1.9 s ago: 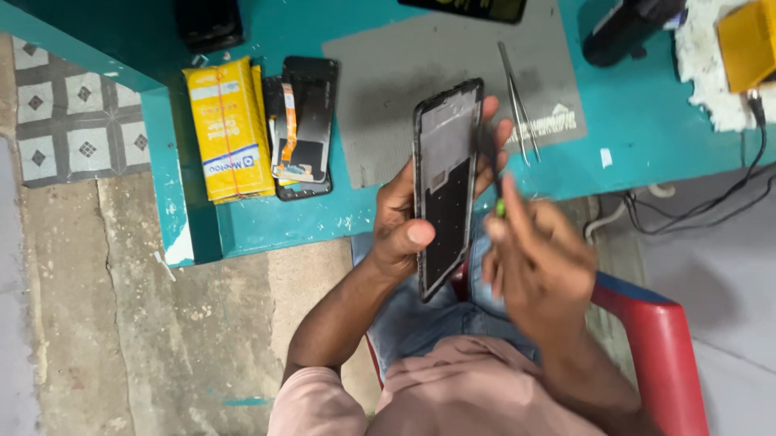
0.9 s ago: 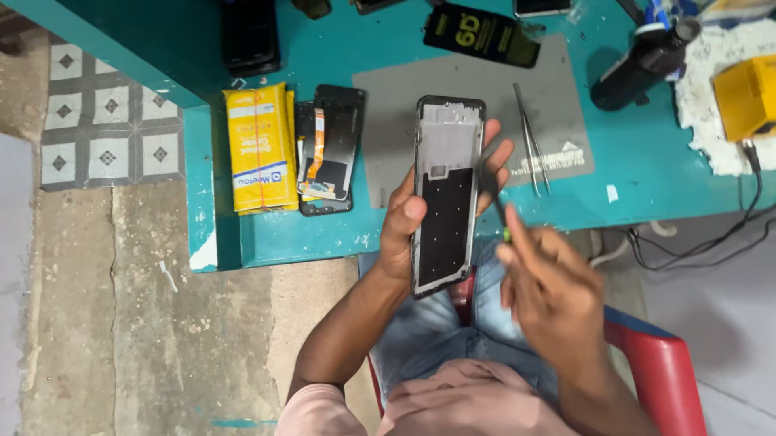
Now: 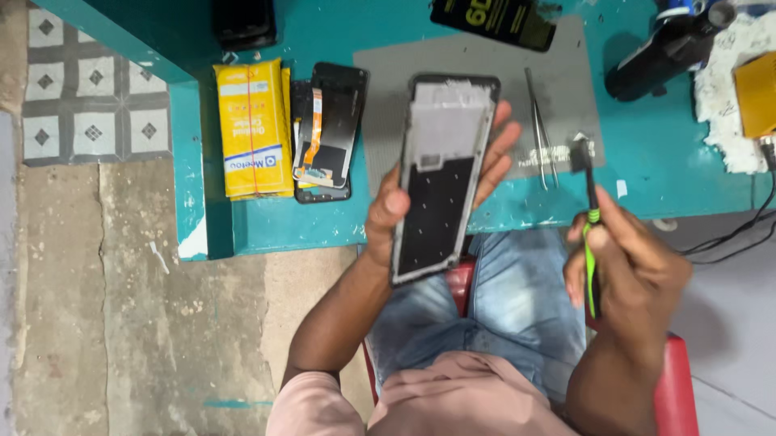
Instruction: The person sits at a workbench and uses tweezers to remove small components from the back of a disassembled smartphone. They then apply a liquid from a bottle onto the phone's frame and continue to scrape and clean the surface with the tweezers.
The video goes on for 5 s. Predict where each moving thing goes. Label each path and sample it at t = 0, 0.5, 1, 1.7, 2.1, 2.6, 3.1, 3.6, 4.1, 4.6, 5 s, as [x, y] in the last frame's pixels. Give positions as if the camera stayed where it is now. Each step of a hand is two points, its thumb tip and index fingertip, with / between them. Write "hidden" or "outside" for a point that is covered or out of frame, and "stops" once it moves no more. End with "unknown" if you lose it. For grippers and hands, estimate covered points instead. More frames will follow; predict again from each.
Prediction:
disassembled smartphone frame: [443, 177] [452, 194] [468, 213] [468, 221] [459, 205] [459, 203] [462, 204] stops
green and black toothbrush: [593, 224] [586, 159] stops
left hand: [402, 196]/[471, 105] [408, 228]/[485, 128] [428, 270]/[501, 161] [418, 276]/[500, 168] [406, 241]/[492, 140] [404, 232]/[495, 134] [406, 239]/[495, 138] stops
right hand: [597, 237]/[601, 194] [579, 155]/[597, 123] stops

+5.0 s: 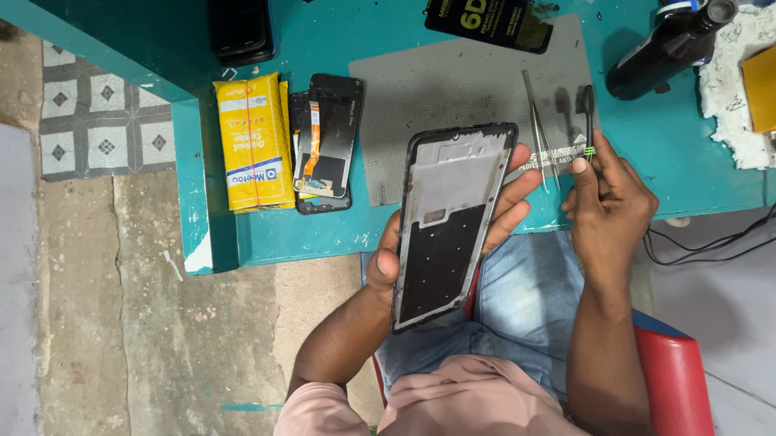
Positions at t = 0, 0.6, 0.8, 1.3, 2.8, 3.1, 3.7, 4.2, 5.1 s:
disassembled smartphone frame: [451, 222] [448, 207] [449, 205] [453, 207] [457, 201] [456, 201] [454, 199] [456, 199] [478, 215]
green and black toothbrush: [588, 160] [581, 160] [581, 160] [578, 161] hidden [528, 189] [532, 181] [523, 189] [609, 144]
left hand: [389, 258]/[486, 150] [364, 195]/[508, 144] [365, 188]/[511, 158] [376, 179]/[512, 152] [391, 161]/[500, 132] [392, 161]/[503, 135] [393, 158]/[498, 135] [406, 160]/[498, 135] [468, 161]/[529, 177]
right hand: [575, 161]/[595, 129] [573, 162]/[595, 129] [575, 160]/[594, 129] [573, 161]/[593, 128] [564, 166]/[560, 178] [564, 170]/[558, 160] [574, 176]/[564, 154] [560, 165]/[553, 155] [539, 185]/[543, 147]

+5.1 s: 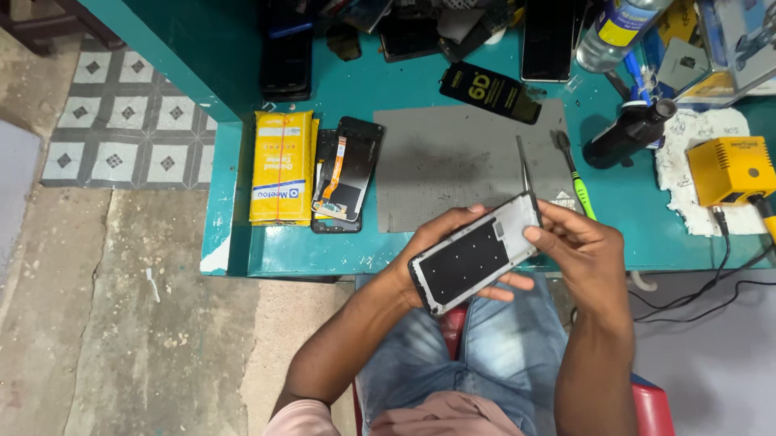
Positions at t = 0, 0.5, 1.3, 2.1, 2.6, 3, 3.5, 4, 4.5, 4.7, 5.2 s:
disassembled smartphone frame: [477, 253] [491, 235] [425, 194] [404, 180] [405, 187] [413, 190] stops
dark bottle with yellow label: [627, 134] [627, 134] [627, 134] [630, 139] [555, 160] [542, 164] [537, 170] stops
left hand: [474, 204]/[523, 223] [443, 188]/[513, 209] [444, 252]/[387, 123] [435, 233]/[393, 126] [435, 240]/[394, 128] [438, 251]/[411, 136] stops
right hand: [529, 233]/[534, 203] [550, 227]/[552, 207] [473, 228]/[464, 218] [593, 153]/[650, 124] [544, 169]/[570, 138] [526, 168]/[533, 146] [543, 177]/[516, 157] [539, 176]/[513, 162] [537, 174]/[510, 165] [532, 174]/[508, 165] [529, 174]/[507, 168]

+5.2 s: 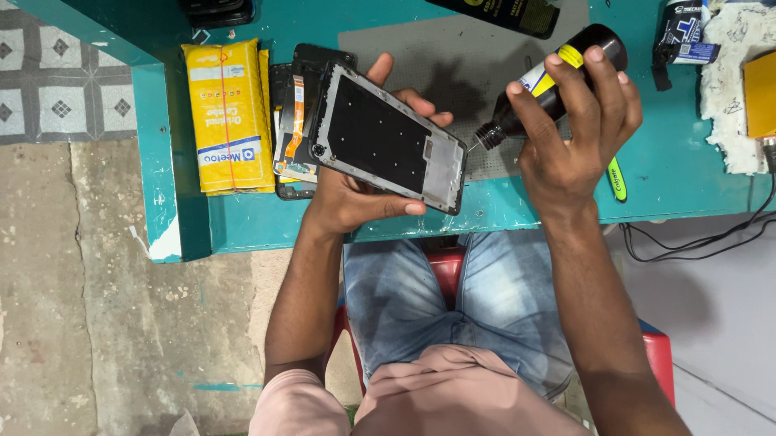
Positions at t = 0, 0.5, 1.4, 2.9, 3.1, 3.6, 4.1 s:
disassembled smartphone frame: [388, 139] [387, 136] [386, 133] [380, 122] [380, 123] [378, 123] [396, 123]
dark bottle with yellow label: [554, 85] [551, 87] [545, 91] [536, 98] [535, 98] [532, 100] [654, 47]
left hand: [427, 215]/[382, 67] [426, 213]/[377, 67] [434, 207]/[374, 65] [435, 188]/[352, 60] [434, 188]/[350, 60] [435, 188]/[349, 59] [439, 177]/[363, 50]
right hand: [540, 95]/[511, 91] [540, 97]/[508, 96] [538, 101]/[504, 100] [521, 112]/[495, 111] [517, 113]/[493, 109] [516, 115]/[490, 113] [589, 67]/[710, 17]

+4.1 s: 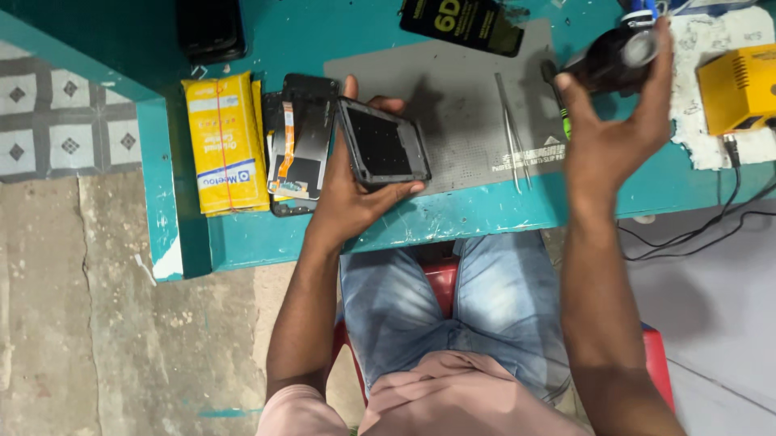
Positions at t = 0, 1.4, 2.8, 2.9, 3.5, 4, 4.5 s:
disassembled smartphone frame: [383, 143] [396, 143] [401, 141] stops
dark bottle with yellow label: [612, 61] [596, 105] stops
metal tweezers: hidden [470, 82] [453, 93] [451, 92] [448, 98] [445, 103] [430, 95]
left hand: [427, 190]/[349, 81] [415, 194]/[370, 95] [420, 191]/[383, 95] [420, 190]/[383, 94] [418, 189]/[381, 95] [420, 190]/[383, 96] [424, 191]/[390, 97]
right hand: [558, 82]/[655, 32] [477, 83]/[475, 73] [424, 126]/[444, 99] [424, 127]/[444, 100] [424, 131]/[441, 104] [423, 131]/[440, 104] [416, 132]/[431, 104]

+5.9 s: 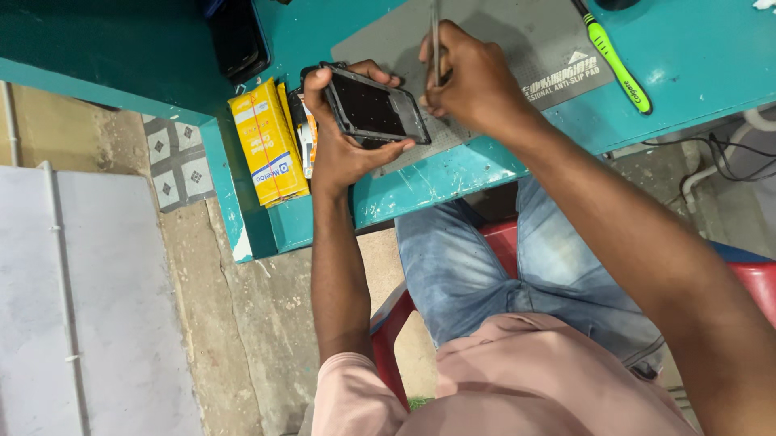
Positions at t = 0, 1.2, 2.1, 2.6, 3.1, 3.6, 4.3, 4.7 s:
metal tweezers: [435, 46] [452, 47] [447, 46] [439, 43] [440, 42] [448, 56] [462, 72] [462, 75]
right hand: [427, 93]/[426, 56] [421, 80]/[436, 60] [420, 76]/[434, 53] [419, 76]/[428, 54] [418, 78]/[427, 57] [426, 96]/[434, 76] [433, 115]/[443, 95] [434, 121]/[443, 102]

